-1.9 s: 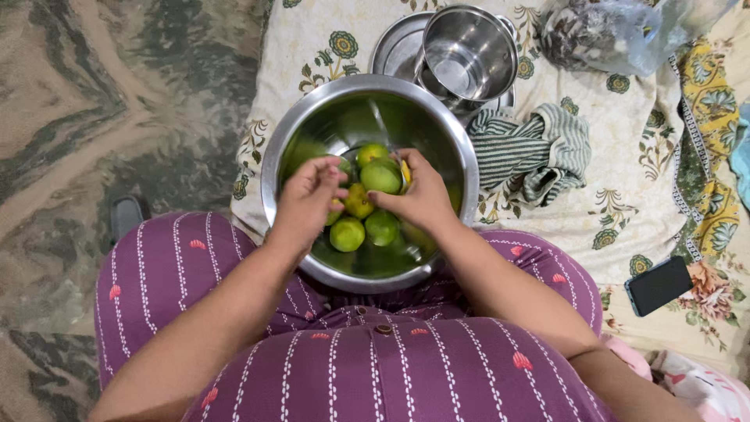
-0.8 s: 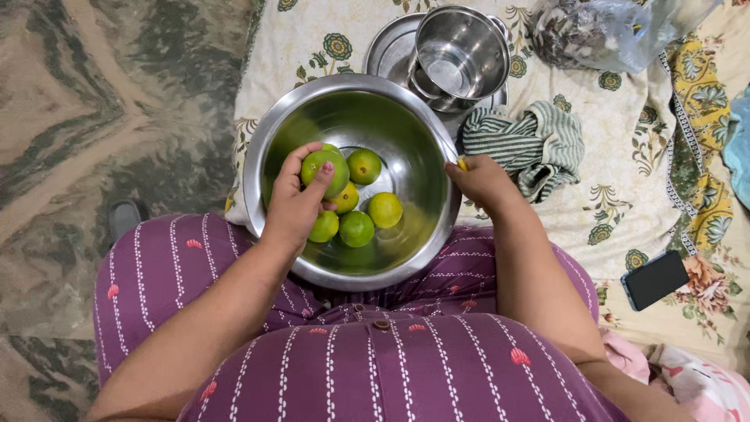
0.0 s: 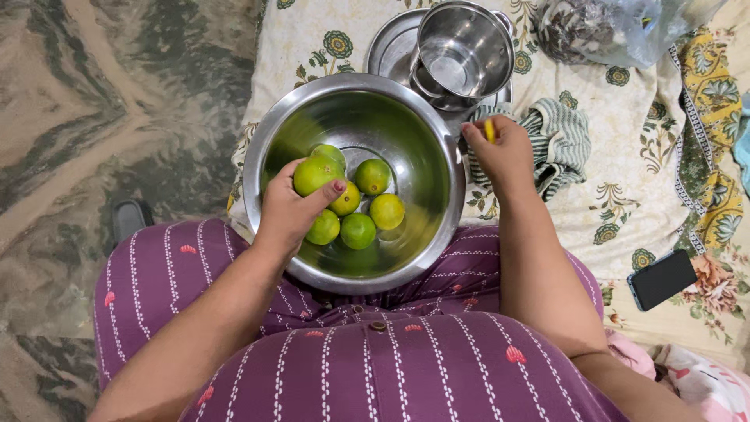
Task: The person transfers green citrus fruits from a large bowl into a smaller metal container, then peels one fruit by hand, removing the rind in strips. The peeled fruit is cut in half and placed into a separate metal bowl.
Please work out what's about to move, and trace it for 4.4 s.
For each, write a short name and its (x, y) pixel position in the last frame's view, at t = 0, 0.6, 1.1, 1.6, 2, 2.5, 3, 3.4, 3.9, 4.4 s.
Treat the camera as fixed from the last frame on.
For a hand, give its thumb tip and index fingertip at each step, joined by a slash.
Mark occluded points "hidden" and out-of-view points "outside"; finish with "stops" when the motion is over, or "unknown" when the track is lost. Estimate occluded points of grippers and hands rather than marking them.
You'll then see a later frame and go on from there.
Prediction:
small steel pot with handles: (464, 52) (464, 52) (464, 52) (476, 54) (475, 54) (336, 171) (239, 128) (260, 135) (301, 146) (258, 135)
yellow-handled knife: (487, 127) (491, 109) hidden hidden hidden hidden (391, 180) (401, 178) (388, 70) (372, 214)
green citrus fruit: (318, 178) (317, 179) (319, 178) (304, 170) (375, 147) (340, 224) (213, 170) (231, 123) (265, 183) (246, 195)
green citrus fruit: (373, 176) (373, 176) (373, 176) (373, 176) (373, 176) (389, 169) (398, 166) (407, 165) (354, 95) (224, 110)
yellow citrus fruit: (387, 211) (387, 211) (387, 211) (387, 211) (387, 211) (398, 206) (408, 202) (414, 207) (361, 188) (307, 173)
green citrus fruit: (322, 227) (322, 227) (322, 227) (322, 227) (322, 227) (322, 227) (322, 227) (322, 227) (322, 227) (362, 229)
left hand: (340, 182)/(329, 166) (330, 176)/(322, 162) (337, 182)/(325, 160) (328, 188)/(299, 138) (411, 199)/(354, 106) (276, 185)/(304, 181) (189, 174)/(243, 156) (201, 176)/(258, 159) (227, 184)/(292, 172) (188, 181)/(210, 159)
right hand: (466, 128)/(476, 136) (479, 110)/(486, 128) (469, 118)/(488, 108) (475, 103)/(499, 90) (504, 145)/(517, 137) (424, 210)/(448, 172) (404, 213)/(404, 145) (402, 201)/(419, 140) (417, 114)/outside (366, 258)/(367, 195)

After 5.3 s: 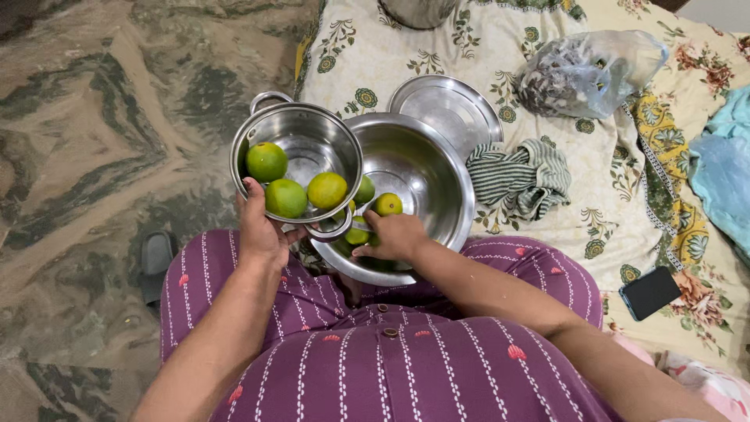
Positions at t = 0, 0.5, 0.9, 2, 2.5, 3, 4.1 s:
large steel bowl: (389, 198) (389, 198) (389, 198) (389, 198) (389, 198) (396, 196) (442, 122)
small steel pot with handles: (295, 163) (313, 170) (290, 169) (327, 181) (311, 173) (305, 178) (364, 213)
yellow-handled knife: (367, 207) (443, 139) (420, 170) hidden hidden hidden hidden
green citrus fruit: (286, 198) (294, 203) (276, 203) (309, 213) (294, 208) (279, 212) (329, 218)
green citrus fruit: (363, 189) (363, 189) (363, 189) (301, 175) (294, 171) (292, 173) (361, 197)
green citrus fruit: (266, 162) (280, 161) (258, 161) hidden (274, 158) (271, 162) (353, 182)
yellow-orange citrus fruit: (388, 206) (388, 206) (388, 206) (320, 141) (304, 131) (304, 134) (382, 182)
yellow citrus fruit: (327, 190) (337, 202) (319, 198) (350, 212) (336, 205) (335, 207) (366, 241)
green citrus fruit: hidden (427, 180) (332, 165) (363, 175) (348, 168) (344, 173) (387, 229)
green citrus fruit: (356, 232) (418, 139) (296, 145) (344, 159) (328, 148) (331, 150) (397, 199)
green citrus fruit: (345, 199) (345, 199) (345, 199) (345, 199) (396, 214) (305, 216) (342, 237)
left hand: (244, 175)/(268, 169) (258, 184)/(275, 174) (234, 182)/(251, 177) (266, 190)/(309, 190) (250, 182)/(291, 177) (241, 186)/(293, 186) (327, 185)/(338, 192)
right hand: (354, 253)/(365, 211) (409, 163)/(436, 117) (389, 165)/(397, 151) (383, 176)/(394, 126) (384, 225)/(390, 207) (450, 155)/(461, 145) (488, 156)/(512, 167)

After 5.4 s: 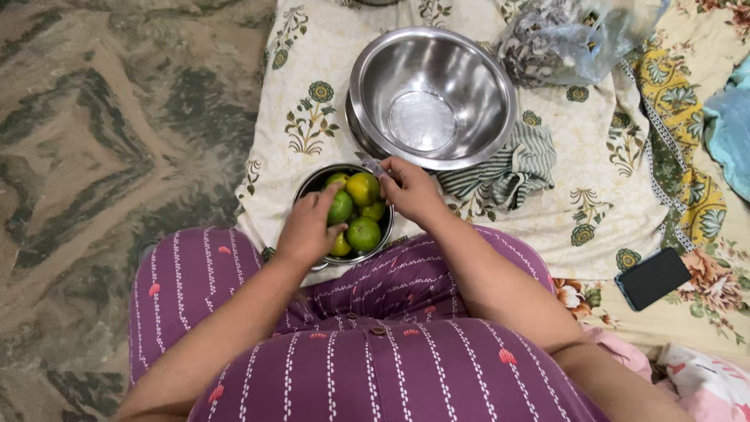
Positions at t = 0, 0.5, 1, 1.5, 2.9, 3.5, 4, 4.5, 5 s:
yellow-handled knife: (379, 171) (388, 185) (399, 201) (405, 202) (391, 210) (385, 224) (387, 224) (361, 221) (370, 221)
green citrus fruit: (337, 206) (335, 185) (329, 197) (327, 209) (327, 226) (328, 217) (331, 222) (332, 203) (334, 209)
left hand: (345, 230)/(338, 185) (308, 158)/(339, 177) (304, 161)/(341, 173) (321, 170)/(324, 213) (332, 181)/(344, 214) (302, 182)/(339, 200) (325, 177)/(346, 214) (307, 186)/(337, 184) (304, 183)/(343, 196)
right hand: (381, 179)/(376, 174) (370, 171)/(382, 174) (343, 223)/(381, 207) (332, 226)/(376, 206) (330, 238)/(365, 222) (332, 234)/(363, 226) (330, 238)/(360, 233) (337, 224)/(358, 236) (336, 235)/(371, 231)

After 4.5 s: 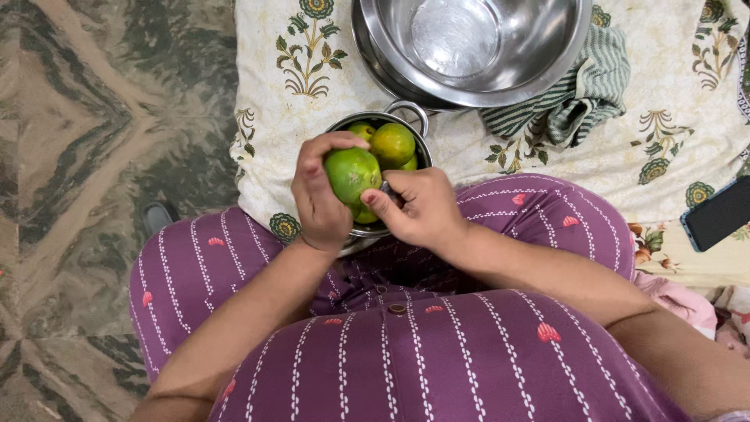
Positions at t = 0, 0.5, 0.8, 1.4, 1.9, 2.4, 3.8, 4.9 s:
yellow-handled knife: (393, 189) (405, 187) (417, 187) (407, 188) (426, 183) (425, 187) (427, 182) hidden
left hand: (315, 161)/(356, 144) (311, 154)/(366, 155) (298, 170)/(345, 148) (314, 137)/(367, 163) (302, 151)/(349, 149) (298, 162)/(338, 148) (320, 126)/(374, 162) (315, 165)/(351, 145)
right hand: (362, 198)/(391, 206) (363, 212)/(407, 198) (356, 205)/(392, 201) (363, 214)/(401, 201) (357, 197)/(387, 181) (355, 205)/(397, 188) (371, 203)/(405, 198) (368, 198)/(391, 211)

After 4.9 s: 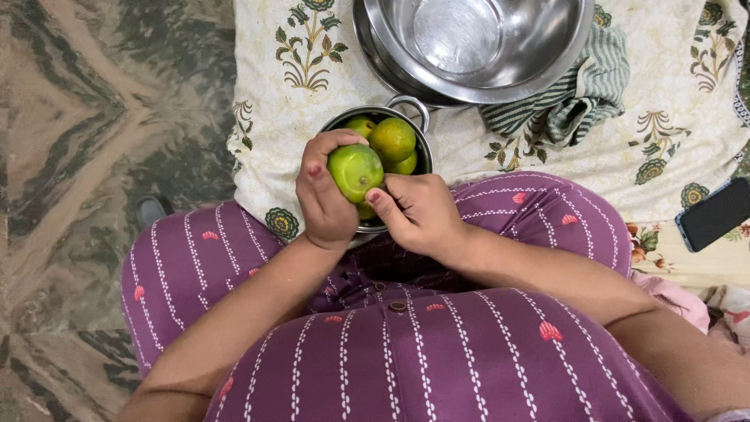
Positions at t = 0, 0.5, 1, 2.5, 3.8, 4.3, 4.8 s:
yellow-handled knife: hidden (414, 186) (428, 187) (412, 186) (402, 158) (386, 166) (424, 174)
green citrus fruit: (355, 171) (359, 172) (360, 172) (349, 163) (327, 155) (346, 182) (349, 184)
left hand: (318, 159)/(354, 140) (324, 128)/(374, 153) (309, 135)/(365, 148) (303, 137)/(350, 140) (271, 116)/(336, 131) (290, 123)/(368, 162) (298, 127)/(368, 165)
right hand: (369, 194)/(392, 208) (363, 202)/(404, 199) (365, 197)/(397, 192) (355, 194)/(382, 194) (375, 188)/(390, 157) (363, 221)/(399, 180) (362, 225)/(403, 186)

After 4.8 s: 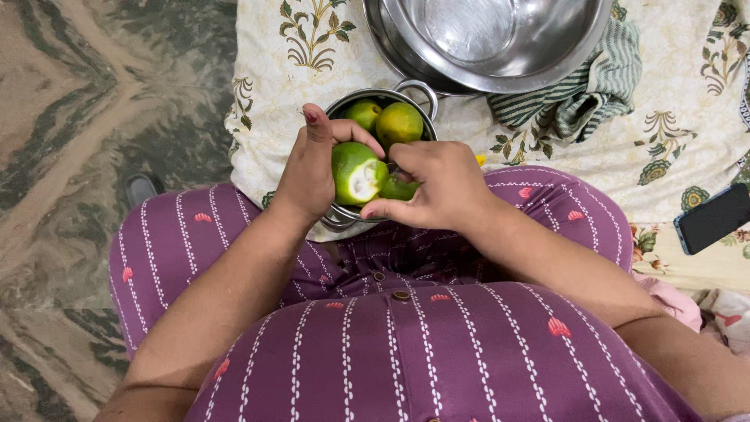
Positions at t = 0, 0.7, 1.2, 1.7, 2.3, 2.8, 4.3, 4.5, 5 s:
yellow-handled knife: (434, 166) (462, 157) (453, 162) (461, 161) (470, 156) (450, 157) (465, 163) (443, 201) (481, 157)
green citrus fruit: (357, 173) (359, 189) (357, 187) (353, 170) (322, 125) (343, 155) (354, 171) (285, 97) (329, 118)
left hand: (309, 111)/(375, 155) (337, 105)/(369, 181) (330, 102)/(373, 177) (285, 98)/(368, 151) (261, 73)/(334, 98) (325, 116)/(362, 127) (287, 115)/(363, 149) (200, 64)/(279, 70) (303, 96)/(320, 71)
right hand: (367, 217)/(411, 178) (359, 227)/(402, 181) (361, 226)/(404, 195) (367, 201)/(413, 194) (372, 198)/(403, 175) (372, 191)/(417, 166) (365, 214)/(404, 209) (366, 263)/(387, 249) (393, 165)/(415, 161)

